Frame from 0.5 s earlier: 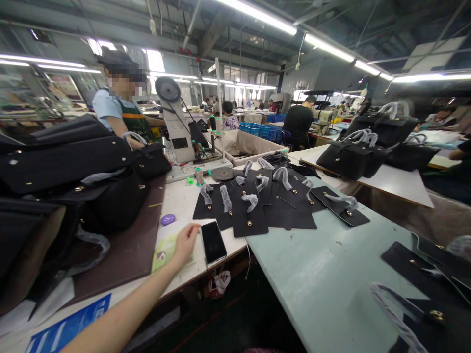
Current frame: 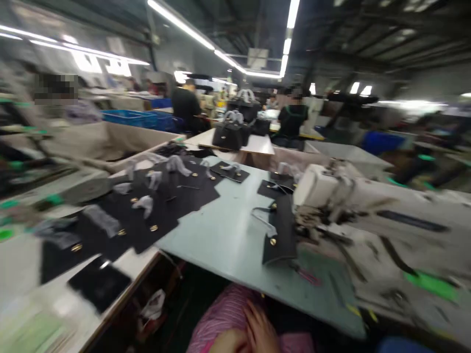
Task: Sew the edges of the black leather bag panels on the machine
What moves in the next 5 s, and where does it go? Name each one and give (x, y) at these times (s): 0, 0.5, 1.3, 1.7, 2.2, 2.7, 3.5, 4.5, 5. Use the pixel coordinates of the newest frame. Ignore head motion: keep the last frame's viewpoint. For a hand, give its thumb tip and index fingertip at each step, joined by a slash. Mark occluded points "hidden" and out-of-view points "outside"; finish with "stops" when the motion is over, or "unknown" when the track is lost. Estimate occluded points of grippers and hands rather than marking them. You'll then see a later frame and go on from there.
black leather panel with wrapped handle: (281, 230) (281, 230) (285, 240) (286, 237) (284, 236) (285, 236) (281, 226) (278, 219) (278, 215)
right hand: (248, 325)/(243, 307) (308, 295)/(294, 292) (290, 248)/(283, 259) (290, 257)/(285, 263) (295, 252)/(284, 270) (297, 251)/(287, 270) (295, 239)/(285, 251) (288, 232)/(280, 239) (288, 232)/(281, 240)

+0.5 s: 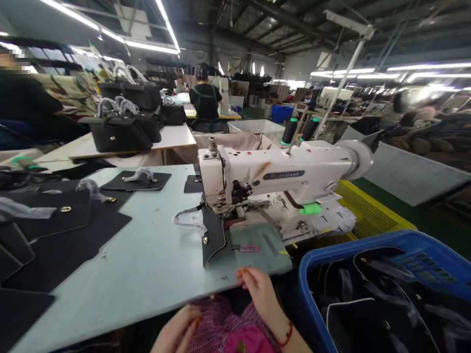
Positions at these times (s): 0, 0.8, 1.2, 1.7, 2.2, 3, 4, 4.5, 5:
black leather panel with wrapped handle: (213, 233) (210, 235) (209, 233) (208, 234) (208, 233) (203, 224) (198, 218) (196, 213) (190, 224)
right hand: (243, 271)/(235, 274) (218, 238)/(216, 252) (219, 249)/(216, 257) (223, 241)/(217, 264) (223, 239)/(219, 262) (221, 227)/(216, 243) (215, 222)/(207, 235) (214, 222)/(209, 236) (219, 221)/(224, 237)

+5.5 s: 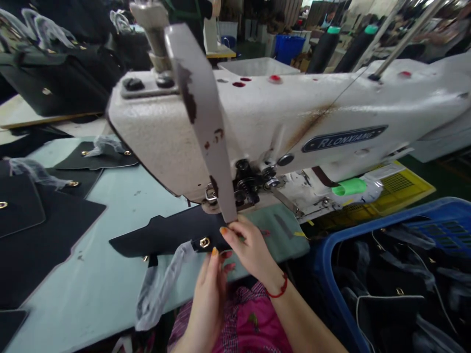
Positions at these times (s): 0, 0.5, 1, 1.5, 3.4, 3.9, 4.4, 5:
black leather panel with wrapped handle: (175, 233) (169, 241) (165, 255) (151, 255) (159, 234) (143, 239) (144, 238) (146, 236)
left hand: (213, 250)/(216, 241) (193, 249)/(192, 217) unknown
right hand: (225, 228)/(229, 240) (219, 228)/(228, 246) (223, 227)/(235, 246) (221, 221)/(232, 238) (219, 215)/(219, 238) (218, 210)/(213, 226) (220, 210)/(214, 227) (222, 239)/(215, 259)

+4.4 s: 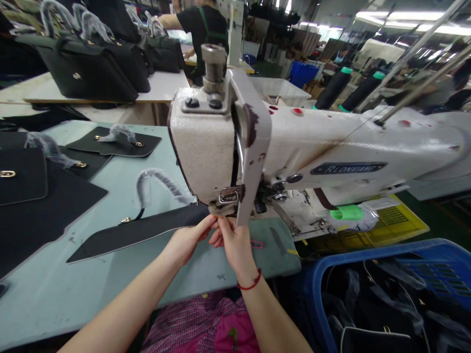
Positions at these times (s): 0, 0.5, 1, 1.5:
black leather panel with wrapped handle: (144, 228) (146, 227) (146, 224) (149, 258)
right hand: (220, 214)/(211, 230) (218, 244)/(207, 262) (212, 249)/(201, 268) (217, 249)/(208, 269)

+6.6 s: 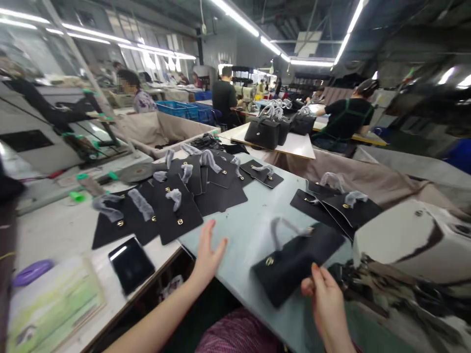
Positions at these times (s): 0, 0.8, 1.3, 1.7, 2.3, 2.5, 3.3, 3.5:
black leather panel with wrapped handle: (296, 261) (343, 237) (343, 237) (343, 237) (343, 237) (343, 237) hidden hidden
black leather panel with wrapped handle: (177, 211) (267, 322) outside (349, 339) (301, 285) (311, 282) (330, 256) (330, 254)
left hand: (225, 241)/(217, 224) (247, 327)/(237, 327) unknown
right hand: (307, 270)/(307, 276) (353, 336)/(317, 314) outside (372, 352)/outside outside outside (345, 308)/(331, 320) (343, 292)/(331, 308)

